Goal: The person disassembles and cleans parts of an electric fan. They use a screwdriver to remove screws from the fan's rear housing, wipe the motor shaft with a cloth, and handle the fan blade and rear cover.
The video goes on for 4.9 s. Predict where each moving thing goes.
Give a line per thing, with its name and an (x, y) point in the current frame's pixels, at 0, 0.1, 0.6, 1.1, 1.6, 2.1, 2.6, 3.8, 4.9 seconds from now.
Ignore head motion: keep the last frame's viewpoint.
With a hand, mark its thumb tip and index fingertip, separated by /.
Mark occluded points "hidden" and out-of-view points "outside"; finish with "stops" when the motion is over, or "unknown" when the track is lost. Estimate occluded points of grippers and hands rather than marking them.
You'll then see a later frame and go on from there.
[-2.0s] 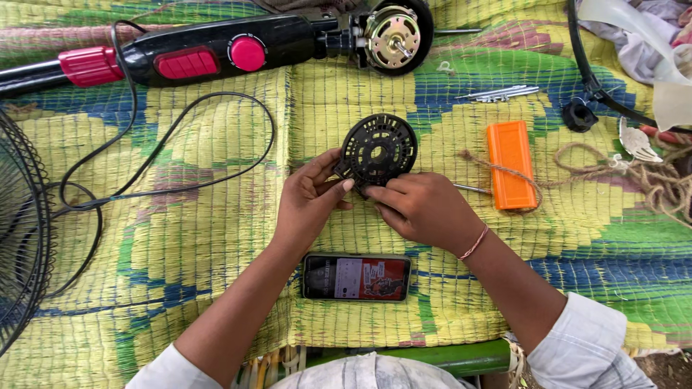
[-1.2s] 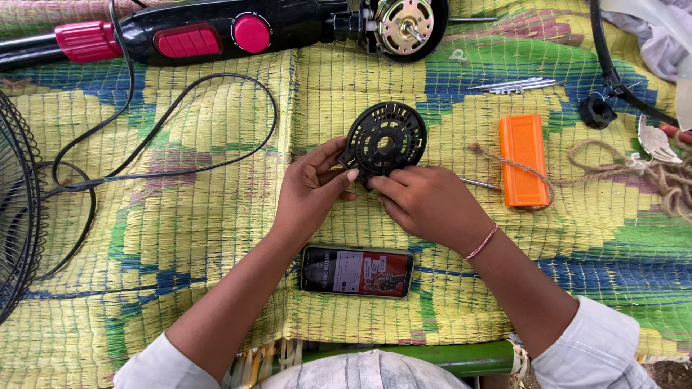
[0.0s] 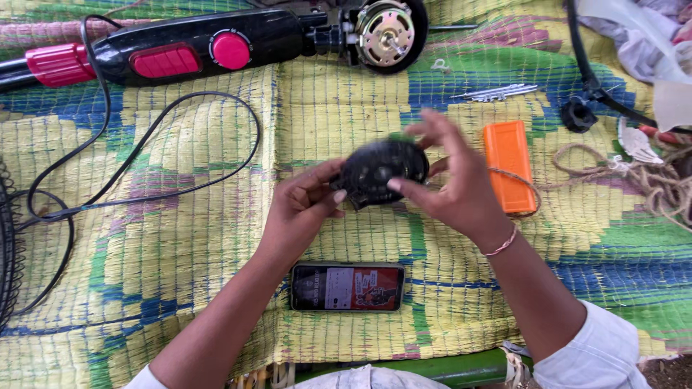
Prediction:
round black slotted motor cover: (383, 173) (384, 183) (402, 141) (385, 160) (398, 148) (384, 162) (361, 158) (355, 157) (364, 158)
thin metal screwdriver: (464, 194) (464, 194) (464, 194) (464, 194) (464, 194) (464, 194) (464, 194) (438, 163) (344, 199)
left hand: (342, 194)/(342, 157) (344, 198)/(343, 154) (295, 182)/(295, 135) (300, 172)/(304, 139) (304, 168)/(313, 143) (312, 170)/(318, 145) (330, 183)/(327, 157) (328, 185)/(320, 149) (334, 191)/(328, 149)
right hand: (396, 179)/(420, 119) (392, 194)/(387, 164) (432, 150)/(405, 139) (419, 165)/(412, 155) (425, 159)/(426, 145) (421, 161)/(408, 151) (416, 167)/(425, 119) (445, 174)/(450, 162) (346, 216)/(334, 180)

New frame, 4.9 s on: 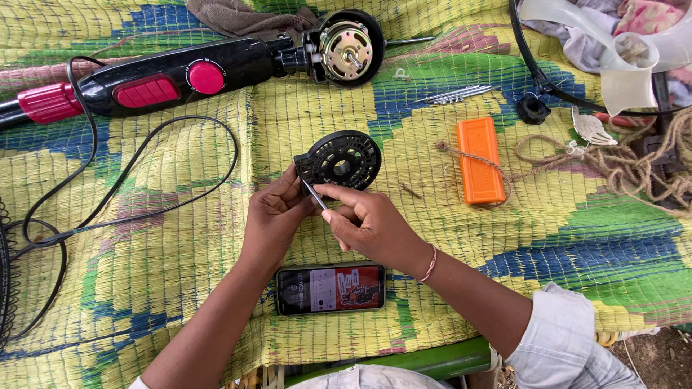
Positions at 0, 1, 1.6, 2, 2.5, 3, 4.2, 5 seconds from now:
thin metal screwdriver: (321, 203) (323, 201) (326, 196) (330, 196) (327, 200) (330, 201) (331, 188) (441, 126)
right hand: (326, 219)/(313, 187) (330, 220)/(314, 191) (334, 213)/(330, 196) (339, 220)/(330, 195) (335, 222)/(327, 192) (335, 223)/(329, 201) (341, 213)/(340, 184) (436, 145)/(429, 135)

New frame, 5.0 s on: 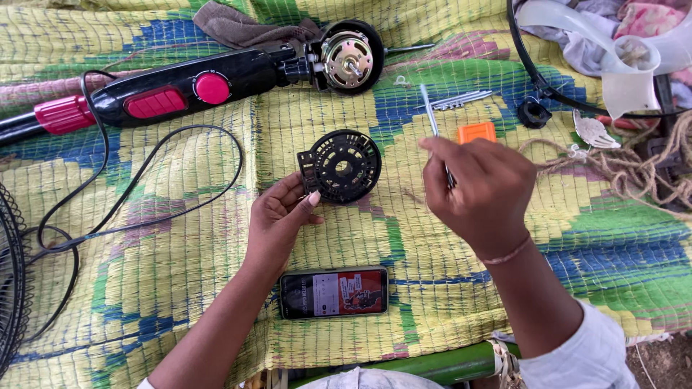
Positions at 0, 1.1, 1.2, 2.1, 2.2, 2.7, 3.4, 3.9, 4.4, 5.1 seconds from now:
round black slotted motor cover: (342, 166) (351, 169) (350, 169) (351, 172) (351, 172) (350, 172) (354, 172) (353, 178) (360, 192) (349, 186)
thin metal screwdriver: (436, 132) (350, 188) (346, 188) (344, 186) (344, 187) (340, 186) (338, 193) (339, 191) (347, 194) (361, 193)
left hand: (315, 196)/(310, 170) (323, 205)/(310, 167) (323, 205)/(310, 166) (325, 208)/(312, 170) (326, 209)/(314, 172) (324, 206)/(309, 168) (323, 208)/(315, 172) (320, 209)/(315, 176) (321, 209)/(316, 175) (321, 200)/(324, 184)
right hand: (431, 151)/(424, 142) (356, 204)/(346, 180) (355, 203)/(342, 182) (352, 198)/(339, 178) (350, 200)/(338, 178) (351, 203)/(337, 181) (341, 204)/(329, 180) (343, 206)/(336, 179) (360, 215)/(343, 202) (361, 202)/(361, 191)

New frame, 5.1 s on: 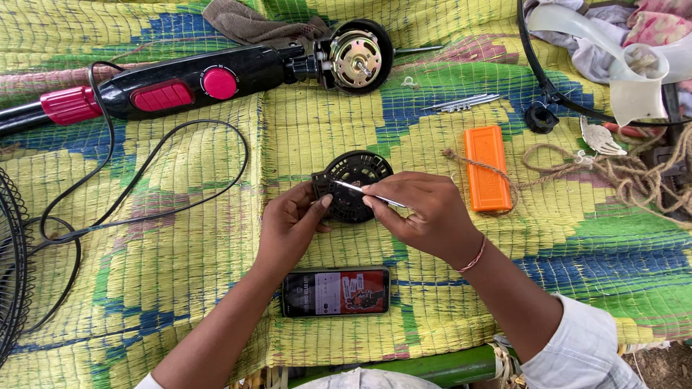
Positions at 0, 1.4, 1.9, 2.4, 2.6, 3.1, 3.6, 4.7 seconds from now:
thin metal screwdriver: (369, 193) (353, 204) (365, 198) (368, 196) (367, 200) (358, 195) (366, 193) (372, 221)
right hand: (368, 202)/(369, 191) (345, 219)/(347, 196) (358, 210)/(362, 200) (362, 205)/(366, 197) (358, 207)/(362, 199) (360, 203)/(360, 194) (360, 195)/(375, 196) (364, 199)/(375, 189)

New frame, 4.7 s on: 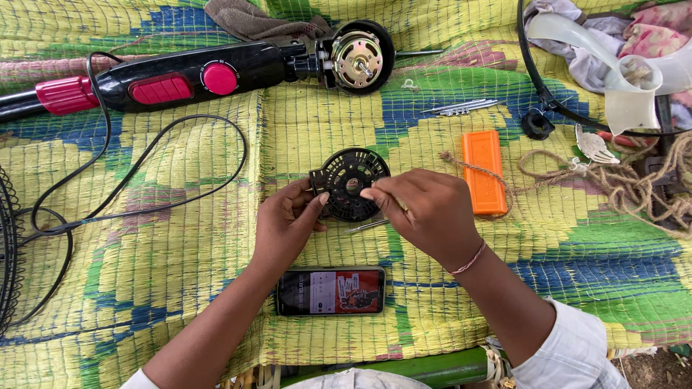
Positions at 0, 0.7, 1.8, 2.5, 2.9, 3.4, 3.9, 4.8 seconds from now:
round black slotted motor cover: (353, 185) (348, 174) (339, 165) (343, 165) (342, 164) (342, 165) (339, 164) (334, 163)
thin metal screwdriver: (370, 226) (370, 226) (383, 216) (374, 191) (376, 191) (372, 197) (374, 195) (364, 214)
left hand: (323, 197)/(320, 178) (317, 193)/(315, 173) (307, 186)/(310, 168) (312, 186)/(315, 164) (311, 186)/(313, 164) (311, 186)/(315, 164) (311, 185)/(313, 163) (298, 180)/(299, 176)
right hand: (366, 199)/(377, 189) (402, 216)/(398, 211) (404, 224)/(410, 213) (393, 196)/(382, 186) (394, 194)/(386, 185) (383, 197)/(379, 188) (393, 189)/(389, 186) (361, 218)/(363, 210)

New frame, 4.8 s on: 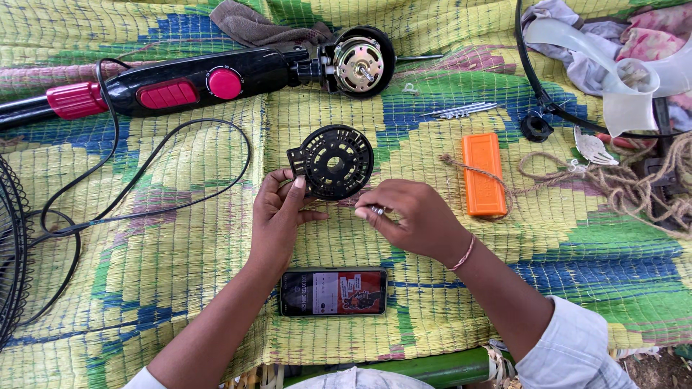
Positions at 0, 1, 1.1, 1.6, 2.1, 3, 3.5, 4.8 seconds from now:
round black slotted motor cover: (334, 162) (356, 176) (356, 176) (356, 179) stops
thin metal screwdriver: (365, 207) (394, 194) (394, 196) (387, 201) (381, 202) (369, 211) (362, 215) (363, 219)
left hand: (299, 179)/(300, 175) (320, 198)/(310, 162) (320, 200)/(309, 161) (324, 209)/(312, 164) (325, 208)/(312, 165) (324, 208)/(319, 177) (322, 204)/(319, 176) (322, 199)/(323, 178)
right hand: (361, 215)/(363, 207) (382, 194)/(383, 196) (382, 195)/(385, 200) (378, 203)/(381, 201) (372, 204)/(377, 201) (337, 281)/(311, 284) (329, 282)/(310, 283) (328, 288)/(309, 288)

